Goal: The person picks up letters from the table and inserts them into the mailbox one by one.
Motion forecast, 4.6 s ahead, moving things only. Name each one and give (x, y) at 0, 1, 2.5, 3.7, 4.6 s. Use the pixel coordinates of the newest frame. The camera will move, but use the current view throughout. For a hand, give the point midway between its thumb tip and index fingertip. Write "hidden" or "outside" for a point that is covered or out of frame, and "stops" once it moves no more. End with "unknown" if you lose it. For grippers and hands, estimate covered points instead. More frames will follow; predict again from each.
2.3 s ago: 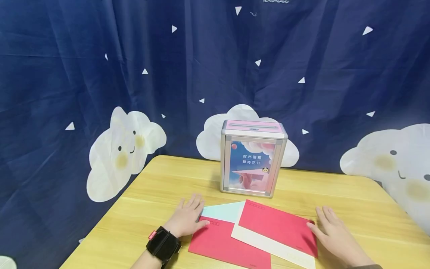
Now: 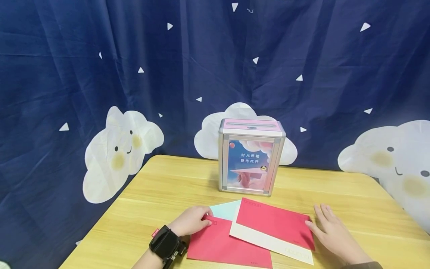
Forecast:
red envelope: (227, 244) (217, 240) (212, 219) (225, 197) (237, 185)
red envelope: (275, 223) (274, 220) (292, 228) stops
cream envelope: (271, 243) (269, 241) (295, 253) stops
left hand: (212, 224) (206, 216) (195, 193) (210, 201) (221, 189)
right hand: (312, 216) (273, 216) (225, 213) (241, 198) (253, 192)

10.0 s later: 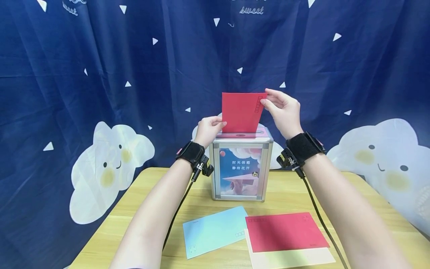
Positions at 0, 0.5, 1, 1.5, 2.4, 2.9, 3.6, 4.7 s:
red envelope: (241, 121) (241, 122) (243, 122) (242, 123) (240, 127) (238, 130) hidden hidden
left hand: (226, 121) (226, 123) (224, 103) (227, 104) (226, 120) (225, 125) (224, 129) (211, 140)
right hand: (263, 95) (260, 99) (260, 101) (258, 106) (254, 121) (253, 126) (253, 130) (267, 146)

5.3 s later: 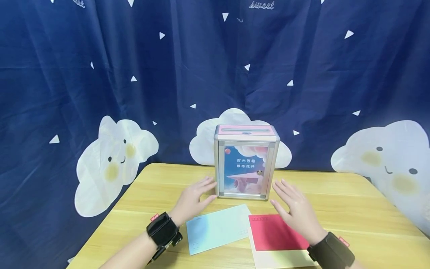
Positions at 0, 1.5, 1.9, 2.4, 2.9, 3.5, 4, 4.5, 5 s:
light blue envelope: (218, 228) (219, 227) (218, 231) (216, 232) (209, 220) (221, 208) (227, 205) (232, 209) (243, 195)
left hand: (216, 190) (212, 223) (211, 226) (208, 222) (202, 213) (209, 206) (213, 206) (218, 205) (223, 201)
right hand: (273, 195) (232, 233) (231, 238) (231, 239) (234, 234) (238, 214) (241, 213) (246, 217) (259, 201)

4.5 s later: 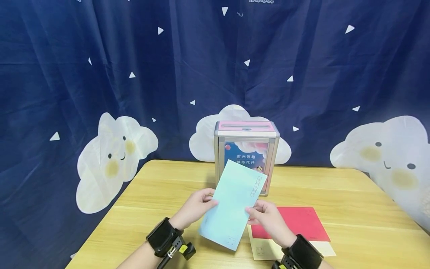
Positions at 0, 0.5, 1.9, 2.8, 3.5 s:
light blue envelope: (232, 205) (243, 191) (254, 125) (252, 112) (250, 110)
left hand: (219, 201) (223, 197) (229, 133) (234, 112) (233, 109)
right hand: (246, 213) (259, 197) (271, 128) (269, 109) (266, 109)

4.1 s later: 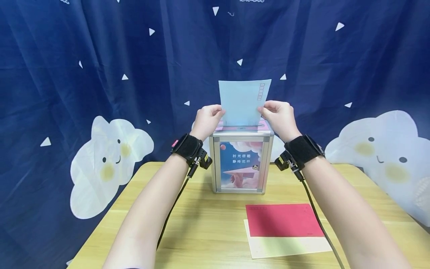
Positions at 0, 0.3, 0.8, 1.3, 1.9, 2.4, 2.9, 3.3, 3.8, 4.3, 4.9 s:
light blue envelope: (242, 107) (243, 111) (242, 115) (242, 114) (243, 117) (243, 119) (241, 122) (241, 123) hidden hidden hidden
left hand: (225, 111) (223, 117) (221, 121) (225, 119) (230, 100) (229, 111) (228, 116) (228, 119) (227, 123) (226, 124) (230, 131)
right hand: (258, 108) (259, 107) (262, 94) (262, 96) (261, 102) (258, 111) (256, 116) (256, 120) (255, 123) (256, 123) (281, 124)

